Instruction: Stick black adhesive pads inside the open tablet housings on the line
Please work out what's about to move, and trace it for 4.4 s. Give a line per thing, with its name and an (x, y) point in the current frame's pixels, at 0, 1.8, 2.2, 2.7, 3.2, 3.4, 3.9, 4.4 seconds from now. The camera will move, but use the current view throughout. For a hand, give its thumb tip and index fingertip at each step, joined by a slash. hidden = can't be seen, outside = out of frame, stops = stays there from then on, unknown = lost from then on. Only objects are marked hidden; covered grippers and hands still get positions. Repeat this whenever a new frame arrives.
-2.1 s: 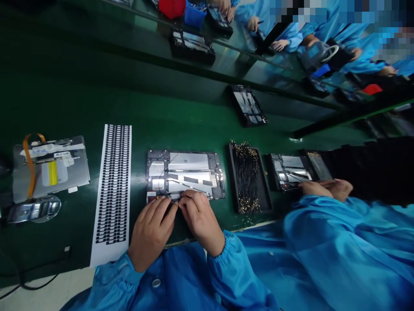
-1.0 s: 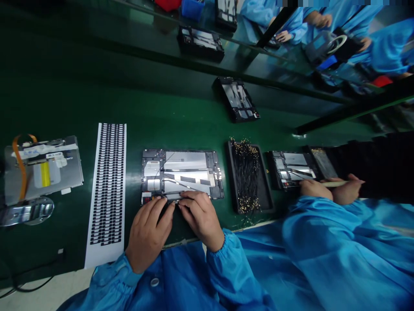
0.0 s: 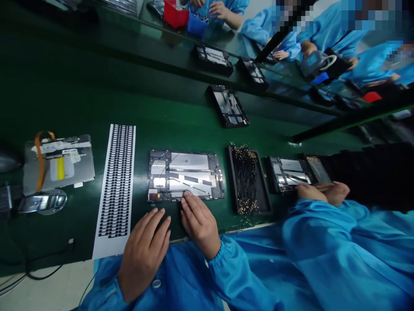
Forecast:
left hand: (166, 233)/(171, 219) (120, 244)/(125, 228) (201, 209)/(207, 201) (202, 209)/(208, 198) (203, 208)/(211, 197) (201, 209)/(210, 198) (202, 210)/(210, 201) (203, 208)/(211, 195)
right hand: (186, 212)/(182, 199) (193, 221)/(190, 220) (212, 199)/(209, 198) (211, 199)/(208, 197) (217, 200)/(213, 194) (218, 199)/(213, 195) (218, 201)/(211, 193) (217, 204)/(215, 192)

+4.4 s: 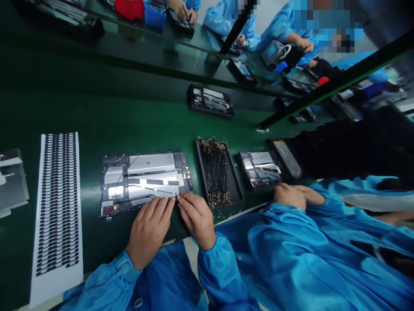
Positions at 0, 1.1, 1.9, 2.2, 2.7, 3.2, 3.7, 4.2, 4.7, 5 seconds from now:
open tablet housing in black tray: (146, 181) (146, 181) (139, 170) (61, 86) (19, 86) stops
open tablet housing in black tray: (211, 100) (211, 100) (211, 100) (211, 100) (177, 94) (166, 92) (155, 178) (139, 183) stops
white sheet of black adhesive pads: (58, 209) (58, 209) (58, 209) (58, 209) (58, 209) (58, 209) (58, 209) (58, 209) (53, 216) (45, 225)
left hand: (168, 214)/(174, 200) (155, 226)/(158, 210) (89, 230)/(64, 204) unknown
right hand: (182, 207)/(176, 196) (176, 214)/(174, 199) (182, 169)/(181, 164) (81, 63)/(85, 69) unknown

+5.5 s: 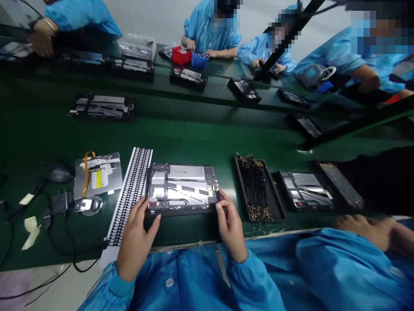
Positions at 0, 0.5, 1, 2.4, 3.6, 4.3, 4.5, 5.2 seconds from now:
left hand: (158, 215)/(151, 197) (172, 220)/(174, 214) (172, 220)/(174, 213) (170, 219)/(175, 210) (116, 262)/(119, 242) (129, 253)/(131, 241) (186, 239)/(191, 228) (199, 218)/(203, 208)
right hand: (219, 207)/(216, 207) (183, 213)/(179, 213) (180, 212)/(178, 212) (184, 212)/(180, 208) (136, 258)/(135, 258) (165, 239)/(165, 239) (214, 213)/(210, 212) (208, 207)/(207, 208)

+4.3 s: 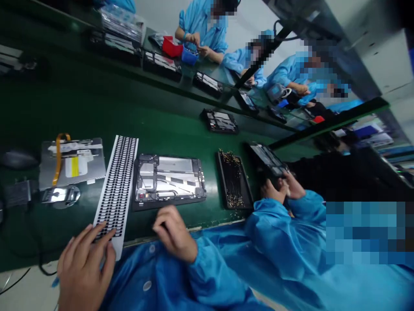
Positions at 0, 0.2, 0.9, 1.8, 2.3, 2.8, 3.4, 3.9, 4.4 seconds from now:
left hand: (114, 246)/(116, 234) (176, 226)/(181, 215) (187, 207)/(191, 197) (188, 209)/(195, 198) (187, 209)/(195, 199) (189, 206)/(195, 194) (188, 207)/(195, 196) (187, 206)/(192, 195) (164, 203)/(147, 184)
right hand: (156, 228)/(155, 228) (201, 201)/(198, 200) (196, 196)/(194, 197) (201, 197)/(197, 195) (199, 197)/(197, 196) (200, 196)/(198, 195) (202, 202)/(199, 194) (200, 207)/(199, 192) (202, 200)/(202, 186)

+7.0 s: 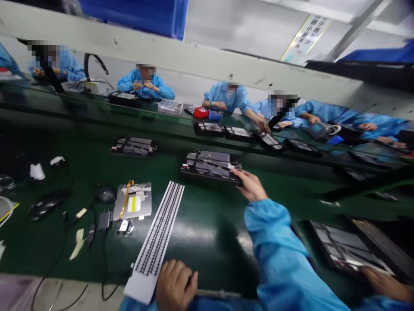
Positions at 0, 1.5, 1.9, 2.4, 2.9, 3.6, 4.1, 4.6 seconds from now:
open tablet housing in black tray: (211, 167) (213, 214) stops
white sheet of black adhesive pads: (158, 234) (164, 227) stops
left hand: (192, 270)/(192, 280) (159, 289)/(161, 264) (199, 250)/(201, 242) (202, 237)/(205, 232) (202, 240)/(208, 232) stops
right hand: (231, 169)/(232, 171) (162, 280)/(163, 280) (222, 245)/(219, 243) (211, 235)/(208, 233) (217, 239)/(214, 231) (216, 236)/(211, 230) (215, 238)/(209, 231) (216, 246)/(210, 229)

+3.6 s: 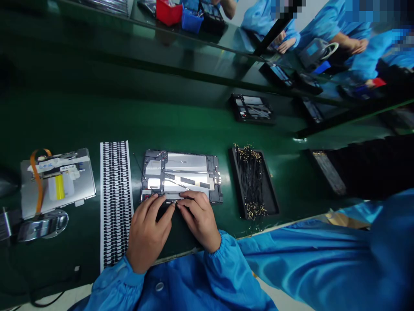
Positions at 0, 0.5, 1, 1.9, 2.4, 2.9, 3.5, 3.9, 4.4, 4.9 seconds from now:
left hand: (166, 216)/(175, 206) (165, 216)/(174, 202) (165, 216)/(174, 203) (165, 216)/(173, 204) (102, 298)/(107, 274) (104, 282)/(103, 259) (196, 214)/(201, 201) (197, 215)/(204, 201) (196, 214)/(205, 200) (200, 208)/(206, 200)
right hand: (182, 207)/(176, 203) (182, 208)/(174, 203) (182, 217)/(174, 205) (182, 216)/(174, 204) (123, 279)/(121, 277) (118, 276)/(120, 270) (210, 205)/(206, 203) (208, 203)/(204, 201) (216, 205)/(213, 197) (215, 203)/(211, 200)

